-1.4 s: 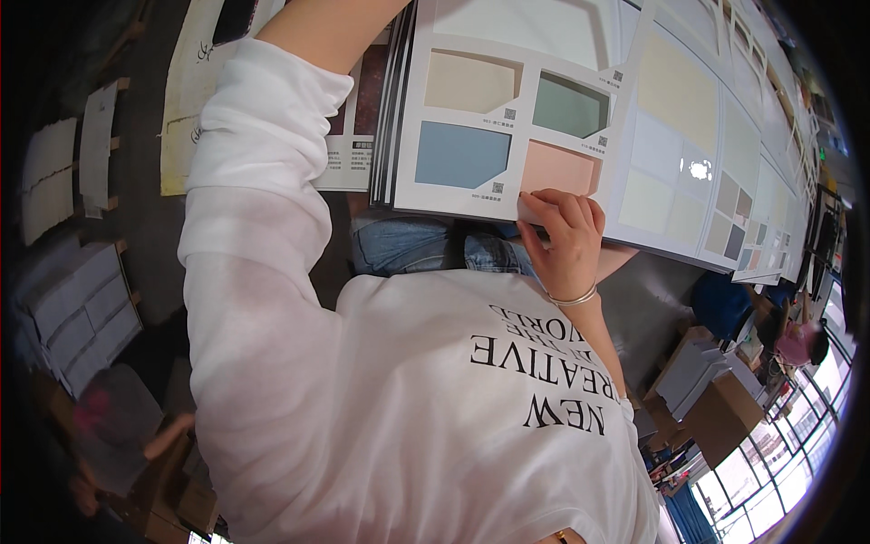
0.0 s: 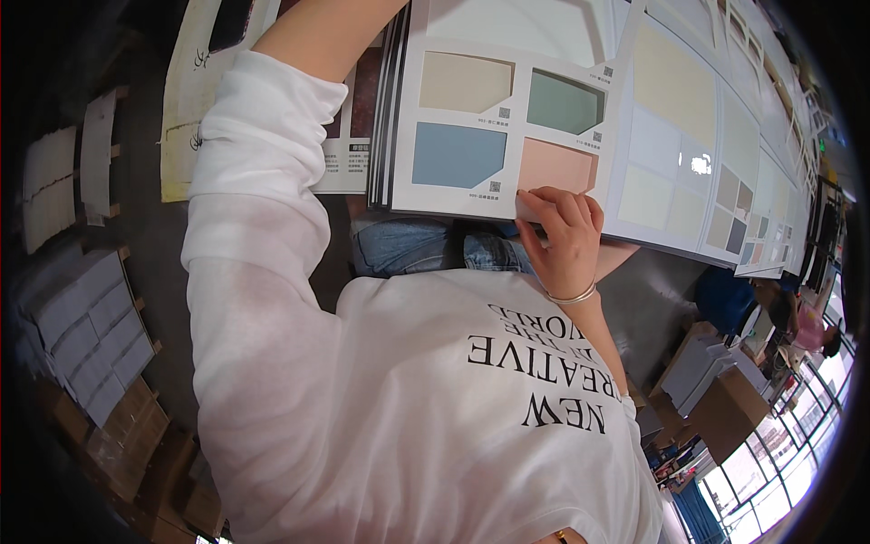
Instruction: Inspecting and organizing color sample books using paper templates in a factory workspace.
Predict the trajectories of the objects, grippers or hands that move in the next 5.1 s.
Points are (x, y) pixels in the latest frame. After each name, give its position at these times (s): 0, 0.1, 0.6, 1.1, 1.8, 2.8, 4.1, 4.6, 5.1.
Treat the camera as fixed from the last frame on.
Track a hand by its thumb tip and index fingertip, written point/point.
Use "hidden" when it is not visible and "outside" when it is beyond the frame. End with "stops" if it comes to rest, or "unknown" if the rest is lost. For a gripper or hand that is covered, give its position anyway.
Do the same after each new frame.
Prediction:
white paper template with cut-out windows: (523, 60) (522, 60) (521, 61) (523, 59) (523, 62) (515, 71) (477, 69) (483, 68) (490, 74)
right hand: (527, 223)/(526, 195) (527, 222)/(525, 194) (526, 224)/(528, 190) (425, 244)/(403, 192) (423, 242)/(403, 194) (426, 241)/(401, 193) (687, 539)/(691, 513) (681, 540)/(690, 509) (678, 534)/(688, 503)

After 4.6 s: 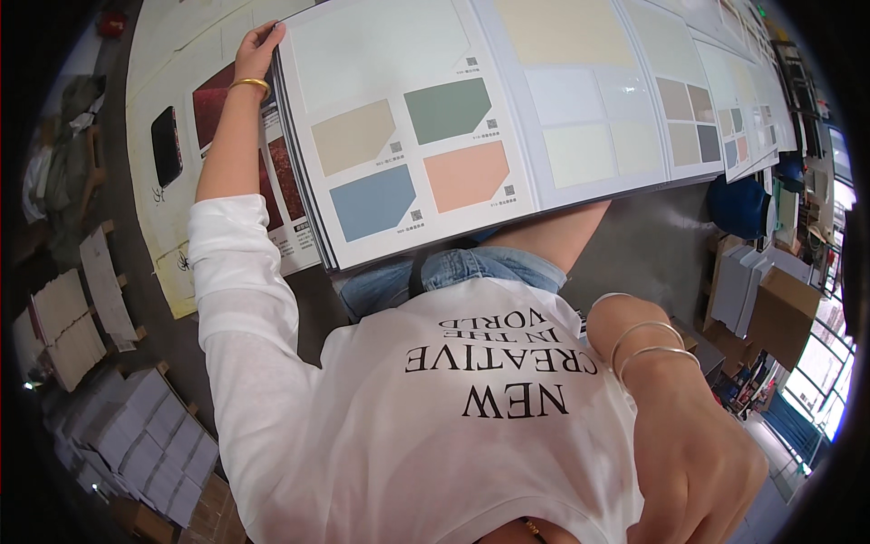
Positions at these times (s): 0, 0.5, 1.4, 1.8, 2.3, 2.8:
white paper template with cut-out windows: (393, 98) (401, 100) (400, 109) (401, 117) (398, 115) (394, 111)
left hand: (283, 24)/(277, 22) (263, 21)/(282, 18) (294, 29)/(292, 32) (285, 37)/(283, 42) stops
right hand: (671, 535)/(692, 491) (661, 531)/(685, 485) (295, 91)/(311, 31) (396, 29)/outside (443, 37)/outside (290, 182)/(288, 115)

